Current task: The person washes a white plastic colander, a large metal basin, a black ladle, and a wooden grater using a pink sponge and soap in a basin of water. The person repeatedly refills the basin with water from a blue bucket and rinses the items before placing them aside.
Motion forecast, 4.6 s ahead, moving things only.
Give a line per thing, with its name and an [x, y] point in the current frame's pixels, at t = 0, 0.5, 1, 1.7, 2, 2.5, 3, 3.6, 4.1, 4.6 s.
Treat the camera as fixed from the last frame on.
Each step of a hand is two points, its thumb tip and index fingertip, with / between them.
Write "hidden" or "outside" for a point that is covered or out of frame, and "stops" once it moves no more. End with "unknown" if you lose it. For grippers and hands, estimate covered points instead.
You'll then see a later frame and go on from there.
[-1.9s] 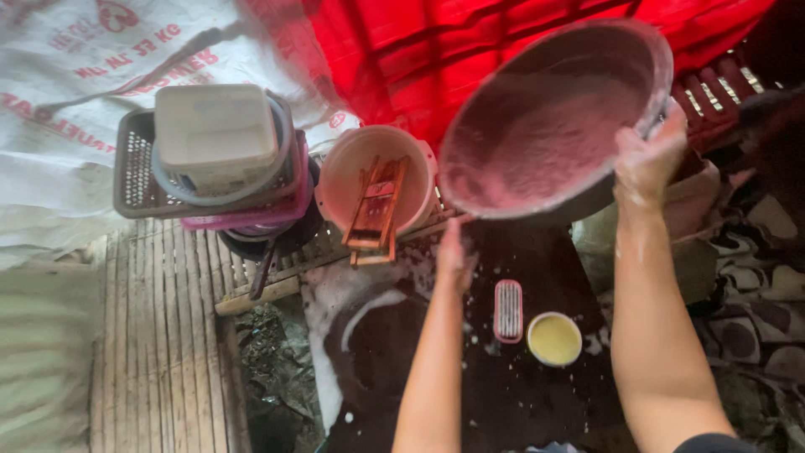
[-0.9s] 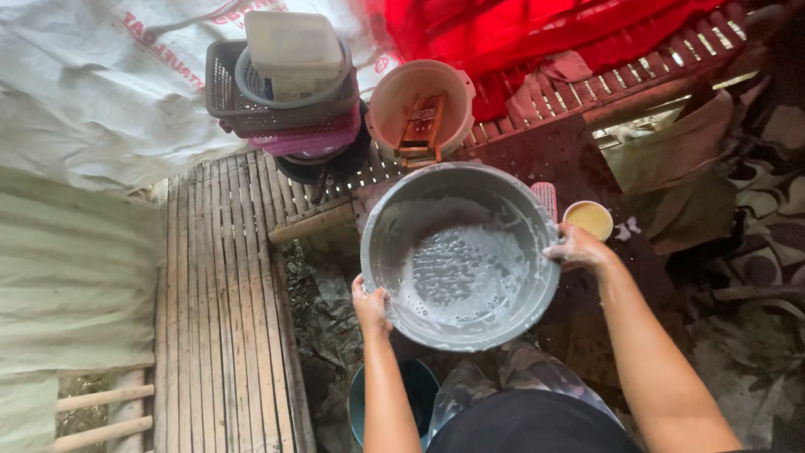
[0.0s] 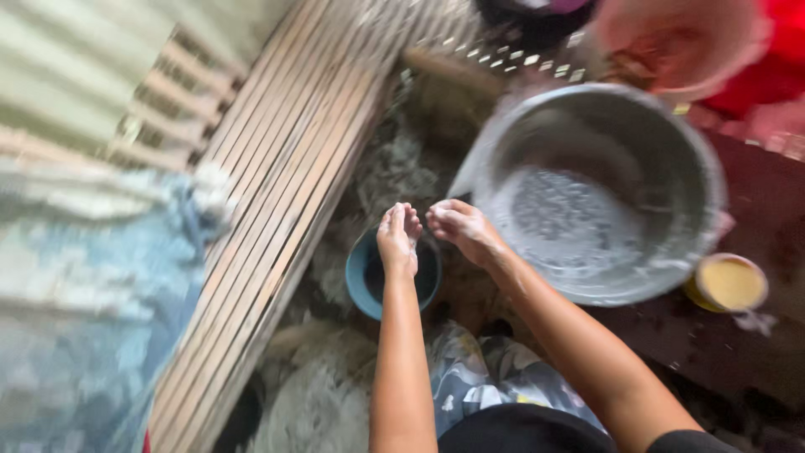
black water ladle: [381, 274] [381, 274] [381, 287] [389, 267] [370, 270] [444, 220] [597, 152] [605, 135] [609, 137] [625, 187]
left hand: [396, 208]/[403, 208] [370, 273]/[375, 268] [383, 278]/[387, 278] [389, 290]/[386, 296] [357, 288]/[348, 283] [401, 212]/[398, 186] [565, 217]/[569, 230] [558, 189]/[555, 183] [546, 197]/[550, 197] [520, 195]/[504, 197]
right hand: [441, 211]/[435, 211] [392, 267]/[390, 266] [413, 286]/[416, 283] [411, 292]/[421, 296] [400, 305]/[410, 306] [472, 231]/[472, 265] [576, 194]/[566, 195] [566, 178]/[568, 172] [568, 174]/[570, 164] [613, 176]/[610, 172]

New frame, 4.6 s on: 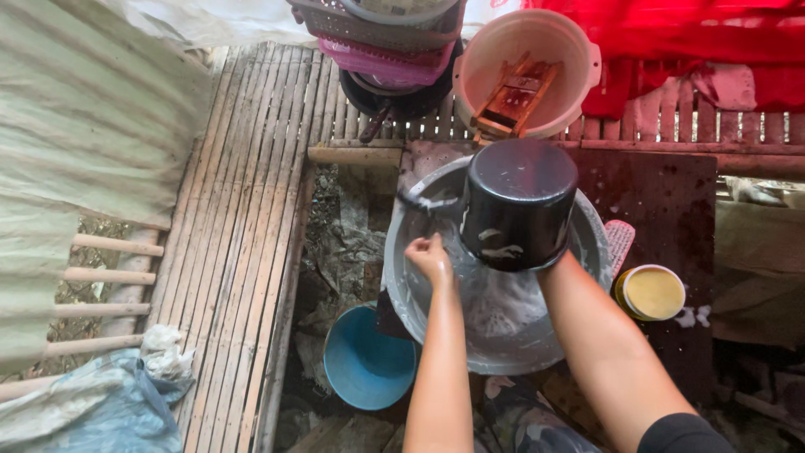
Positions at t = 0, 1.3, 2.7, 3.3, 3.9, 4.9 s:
large gray basin: [498, 271] [498, 271] [498, 271] [498, 271] [498, 252] [521, 248]
black water ladle: [517, 205] [398, 166] [317, 327] [350, 320] [372, 336] [372, 336]
left hand: [436, 231]/[425, 235] [408, 245]/[389, 252] [346, 362]/[358, 369] [360, 344]/[362, 342] [378, 272]/[389, 267] [417, 252]/[415, 245]
right hand: [513, 188]/[511, 185] [402, 265]/[398, 249] [333, 342]/[327, 328] [362, 338]/[356, 333] [445, 277]/[450, 252] [481, 215]/[485, 202]

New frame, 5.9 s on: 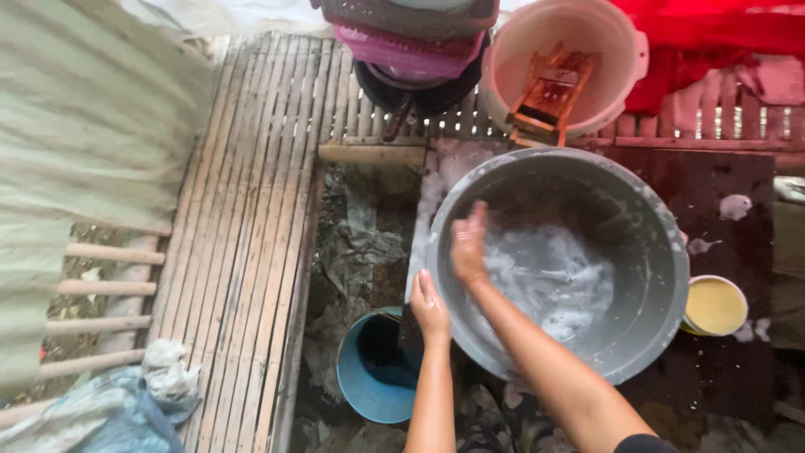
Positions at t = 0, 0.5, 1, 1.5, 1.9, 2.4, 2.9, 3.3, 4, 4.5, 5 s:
large gray basin: [557, 267] [558, 267] [550, 268] [548, 273] [537, 281] [523, 284] [519, 279] [517, 283] [512, 272] [484, 277] [496, 265]
left hand: [425, 269]/[434, 271] [429, 254]/[432, 257] [435, 290]/[437, 290] [476, 214]/[473, 190] [490, 185]/[486, 149] [513, 180]/[516, 146] [532, 183]/[528, 147] [519, 172]/[523, 135] [655, 272]/[647, 237] [568, 164]/[532, 167] [536, 285]/[525, 285]
right hand: [459, 225]/[478, 206] [483, 161]/[509, 135] [525, 212]/[525, 217] [513, 191]/[498, 190] [537, 186]/[522, 180] [550, 189]/[533, 185] [554, 176]/[556, 154] [574, 196]/[561, 188] [686, 194]/[682, 184] [663, 217]/[644, 219] [667, 214]/[654, 220]

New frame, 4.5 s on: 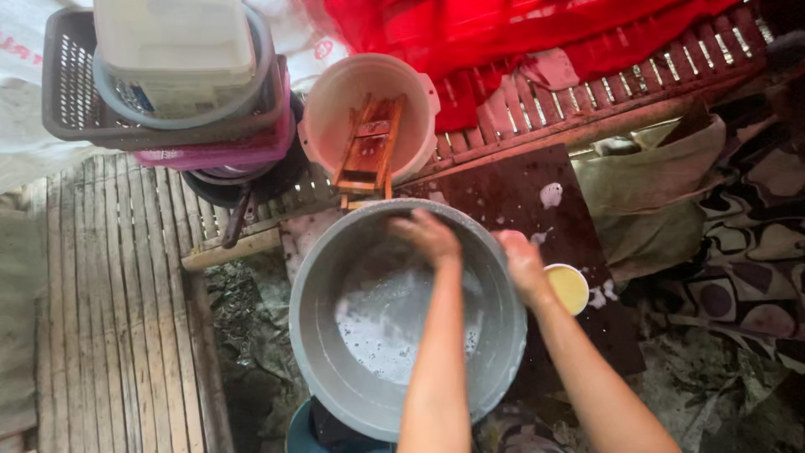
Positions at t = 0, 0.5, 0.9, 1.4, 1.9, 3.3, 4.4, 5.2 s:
large gray basin: [407, 320] [419, 302] [404, 297] [415, 304] [404, 295] stops
left hand: [419, 211]/[393, 219] [442, 322]/[435, 323] [461, 219]/[438, 212] [478, 249]/[462, 233] [463, 356]/[453, 339] [383, 216]/[360, 193] [496, 252]/[471, 238] [451, 229]/[439, 222]

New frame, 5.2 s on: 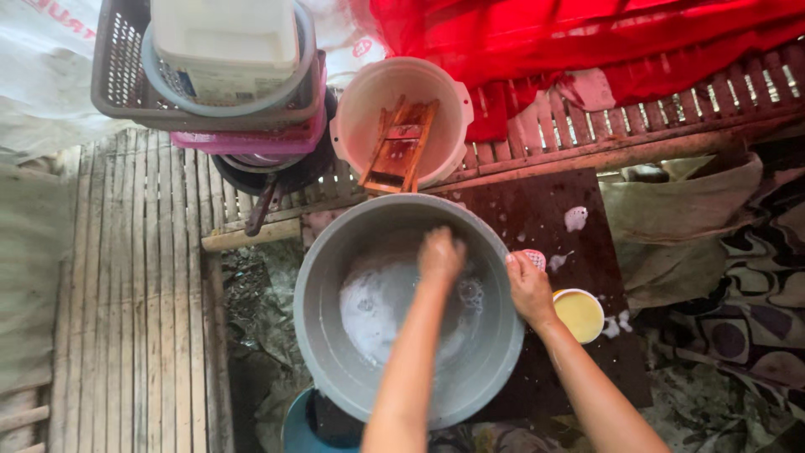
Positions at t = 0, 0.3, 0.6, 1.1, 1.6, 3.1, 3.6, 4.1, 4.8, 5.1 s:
large gray basin: [409, 311] [407, 306] [423, 306] [425, 291] [491, 274] [661, 98] [637, 89] [582, 67] [613, 62] [605, 93]
left hand: [459, 241]/[448, 233] [405, 290]/[381, 273] [353, 335]/[341, 304] [325, 324]/[314, 320] [371, 282]/[369, 266] [592, 188]/[584, 155] [590, 184]/[573, 154] [583, 172]/[559, 152] [535, 200]/[524, 188] [450, 195]/[440, 186]
right hand: [511, 256]/[508, 259] [499, 283]/[502, 269] [511, 299]/[506, 279] [524, 305]/[527, 286] [608, 313]/[609, 300] [707, 81]/[718, 90] [642, 72]/[662, 77] [556, 84]/[563, 75] [606, 71]/[617, 72] [717, 125]/[742, 112]

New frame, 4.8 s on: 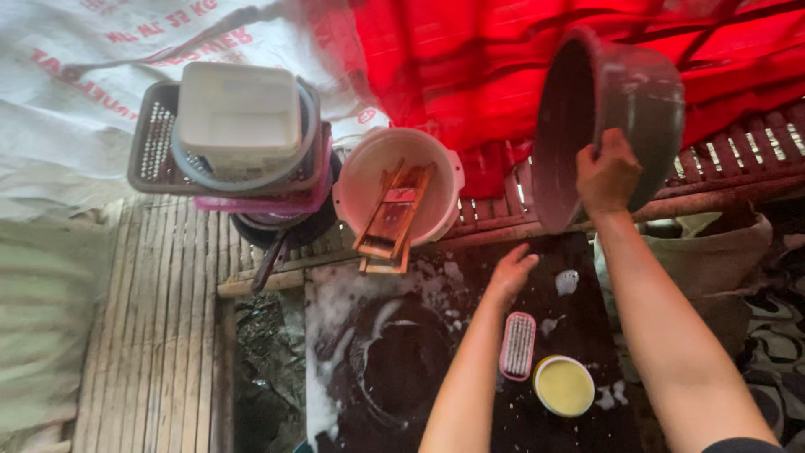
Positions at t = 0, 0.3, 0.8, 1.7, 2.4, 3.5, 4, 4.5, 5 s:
large gray basin: [608, 131] [596, 162] [474, 330] [450, 319] stops
black water ladle: outside outside outside outside outside [348, 428] outside outside outside
left hand: [535, 258]/[526, 245] [448, 254]/[440, 244] [346, 409]/[336, 375] [271, 452]/[275, 428] outside [374, 433]/[380, 436] outside outside outside
right hand: [592, 146]/[601, 148] [688, 208]/[710, 198] [602, 380]/[604, 360] [376, 446]/[372, 435] [348, 451]/[352, 444] [365, 420]/[363, 417] [346, 441]/[343, 439] outside [343, 437]/[334, 427]

